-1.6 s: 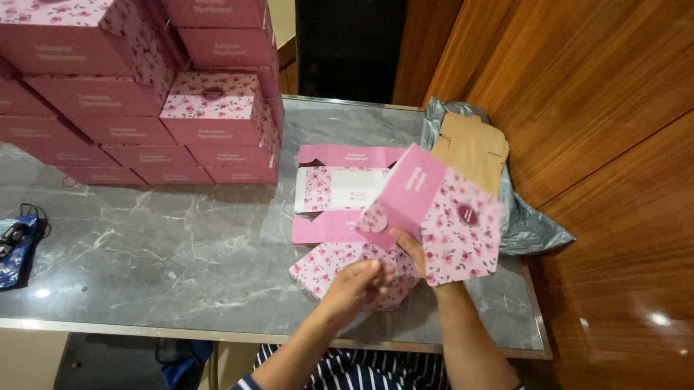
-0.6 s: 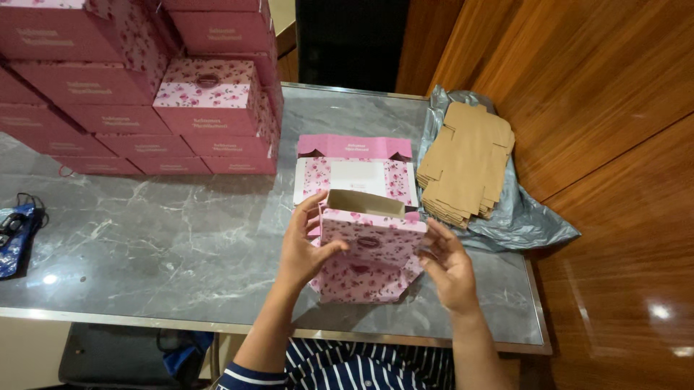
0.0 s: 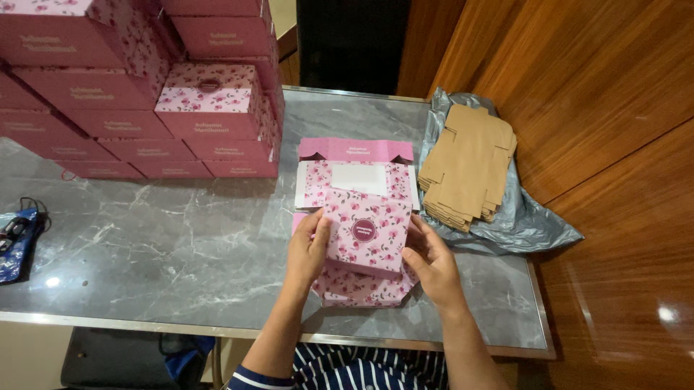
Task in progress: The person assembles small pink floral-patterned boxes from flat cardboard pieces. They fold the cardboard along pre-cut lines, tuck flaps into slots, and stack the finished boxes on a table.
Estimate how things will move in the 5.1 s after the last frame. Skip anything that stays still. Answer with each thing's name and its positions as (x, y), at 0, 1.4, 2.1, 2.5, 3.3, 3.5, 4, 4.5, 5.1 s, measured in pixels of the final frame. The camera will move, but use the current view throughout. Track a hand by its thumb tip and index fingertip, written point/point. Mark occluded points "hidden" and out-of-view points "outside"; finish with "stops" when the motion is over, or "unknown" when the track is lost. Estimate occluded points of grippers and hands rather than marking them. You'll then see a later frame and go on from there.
pink floral box: (367, 230) (370, 232) (390, 240) (401, 245) (375, 227) (347, 227) (366, 224) (364, 229) (363, 232)
left hand: (327, 220)/(326, 208) (328, 220)/(329, 229) (354, 249)/(347, 215) (387, 295)/(376, 238) (342, 263)/(322, 210) (322, 264)/(297, 202) (343, 263)/(314, 194) (328, 232)/(323, 190) (339, 235)/(323, 194)
right hand: (404, 250)/(411, 216) (404, 249)/(414, 218) (422, 264)/(436, 228) (437, 275)/(451, 240) (418, 261)/(442, 241) (389, 273)/(433, 232) (415, 246)/(417, 202) (414, 241)/(406, 211) (407, 237)/(401, 210)

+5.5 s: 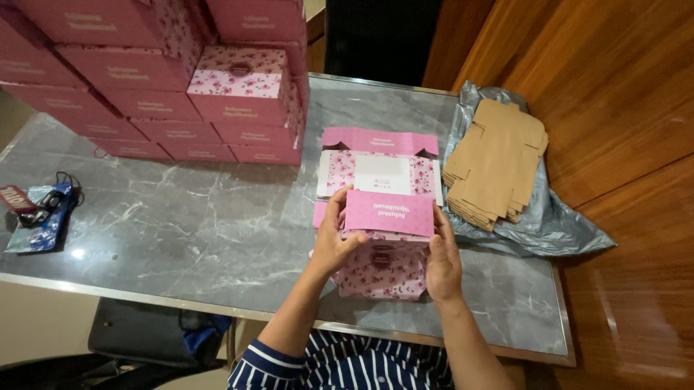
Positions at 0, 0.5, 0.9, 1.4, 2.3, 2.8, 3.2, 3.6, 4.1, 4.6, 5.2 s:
pink floral box: (387, 225) (384, 225) (385, 223) (379, 224) (264, 54) (223, 43) stops
pink floral cardboard box blank: (380, 177) (380, 177) (380, 177) (380, 177) (380, 177) (380, 177) (380, 177) (380, 177) (380, 177) (377, 211) (497, 141)
left hand: (370, 239)/(350, 186) (369, 232)/(345, 180) (371, 231)/(349, 181) (354, 223)/(342, 183) (264, 158)/(230, 124) (269, 162)/(231, 127) (275, 170)/(270, 156) (312, 194)/(312, 180) (315, 194)/(317, 181) (311, 196)/(314, 183) (309, 191)/(312, 181)
right hand: (438, 236)/(430, 204) (431, 236)/(430, 204) (437, 235)/(430, 205) (406, 243)/(423, 202) (309, 51)/(317, 51) (276, 64)/(274, 56) (319, 172)/(318, 142) (368, 317)/(351, 269) (370, 294)/(363, 275) (384, 284)/(377, 275) (553, 226)/(550, 223)

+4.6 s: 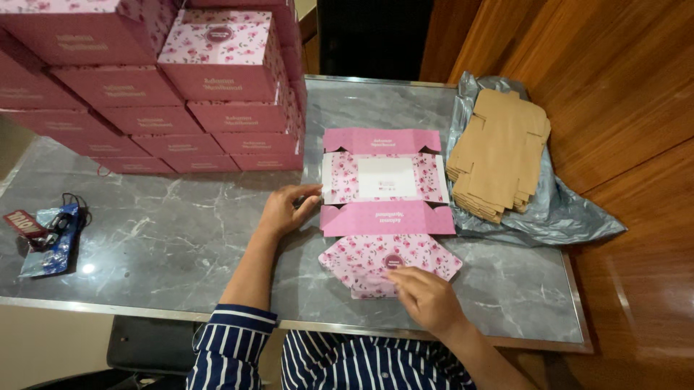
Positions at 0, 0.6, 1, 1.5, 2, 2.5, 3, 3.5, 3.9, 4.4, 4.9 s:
pink floral cardboard box blank: (387, 216) (500, 134) (401, 180) (388, 187) (386, 185) (383, 203) (387, 222) (381, 220) (380, 239) (395, 226) (406, 197)
left hand: (317, 200)/(318, 187) (315, 195)/(317, 185) (330, 205)/(332, 193) (369, 269)/(382, 256) (369, 267)/(374, 253) (357, 276)/(357, 274) (349, 217)/(343, 212) (337, 232)/(341, 219) (335, 299)/(321, 296) (349, 181)/(349, 167) (423, 233)/(426, 187)
right hand: (396, 284)/(389, 276) (564, 217)/(561, 214) (444, 249)/(432, 246) (421, 284)/(419, 278) (373, 312)/(378, 260) (429, 286)/(432, 271) (385, 313)/(385, 277) (417, 305)/(450, 261) (434, 308)/(475, 276) (445, 261)/(440, 245) (453, 224)/(443, 213)

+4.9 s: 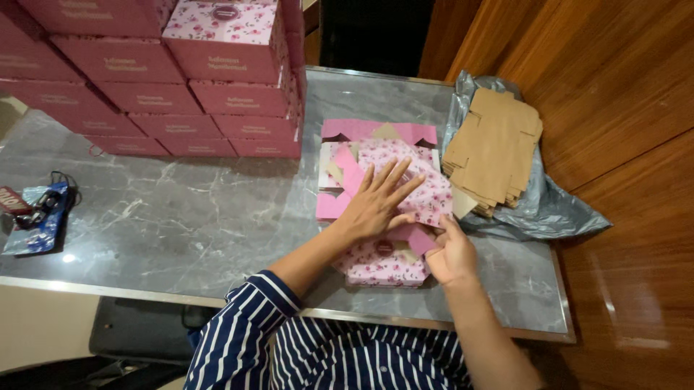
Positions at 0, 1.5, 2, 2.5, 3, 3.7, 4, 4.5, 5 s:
pink floral cardboard box blank: (399, 190) (362, 214) (368, 210) (381, 208) (403, 198) (406, 180) (405, 185) (409, 197) (404, 201)
left hand: (415, 222)/(421, 177) (295, 156)/(314, 132) (291, 148)/(319, 140) (282, 158)/(309, 168) (338, 181)/(309, 141) (353, 179)/(343, 133) (394, 210)/(386, 165) (375, 213)/(384, 162) (388, 199)/(372, 161)
right hand: (445, 216)/(435, 205) (379, 211)/(382, 188) (461, 219)/(499, 198) (450, 251)/(479, 232) (486, 204)/(497, 192) (445, 221)/(458, 187) (397, 222)/(410, 191) (452, 205)/(465, 189) (465, 194)/(477, 183)

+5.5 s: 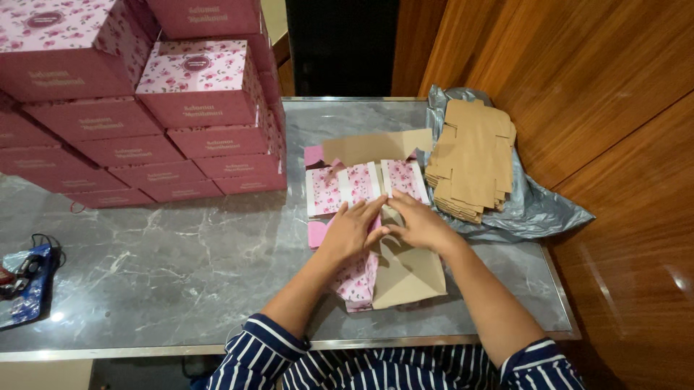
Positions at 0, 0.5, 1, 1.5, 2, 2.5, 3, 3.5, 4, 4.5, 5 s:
pink floral cardboard box blank: (382, 217) (380, 237) (379, 242) (391, 245) (373, 179) (400, 183) (404, 177) (405, 177) (405, 173) (384, 151) (359, 190)
left hand: (389, 230)/(383, 194) (321, 184)/(293, 162) (358, 207)/(348, 178) (348, 198)/(340, 173) (322, 184)/(318, 175) (342, 194)/(341, 185) (344, 197)/(332, 179) (315, 210)/(331, 184) (369, 220)/(372, 212) (378, 216)/(380, 208) (367, 217)/(376, 217)
right hand: (385, 229)/(387, 196) (445, 182)/(442, 177) (380, 196)/(386, 167) (424, 181)/(430, 152) (463, 257)/(473, 221) (463, 225)/(464, 223) (439, 218)/(450, 191) (410, 210)/(410, 196) (415, 189)/(417, 185) (380, 238)/(388, 211) (385, 243)/(386, 222)

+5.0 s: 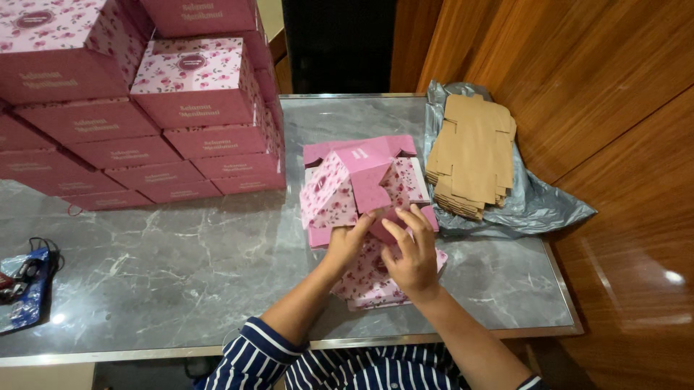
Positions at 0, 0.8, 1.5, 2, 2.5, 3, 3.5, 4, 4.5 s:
pink floral cardboard box blank: (360, 190) (357, 215) (360, 210) (353, 194) (399, 181) (411, 180) (399, 178) (389, 176) (427, 177)
left hand: (368, 217)/(377, 217) (381, 224)/(383, 221) (385, 230)/(387, 223) (376, 229)/(376, 215) (371, 229)/(390, 201) (373, 223)/(367, 218) (378, 234)/(376, 226) (379, 232)/(377, 223) (365, 204)/(377, 179)
right hand: (387, 243)/(387, 222) (396, 241)/(395, 234) (392, 245)/(389, 241) (390, 253)/(388, 233) (407, 232)/(413, 197) (409, 223)/(412, 214) (399, 225)/(398, 221) (395, 233)/(390, 224) (395, 234)/(425, 192)

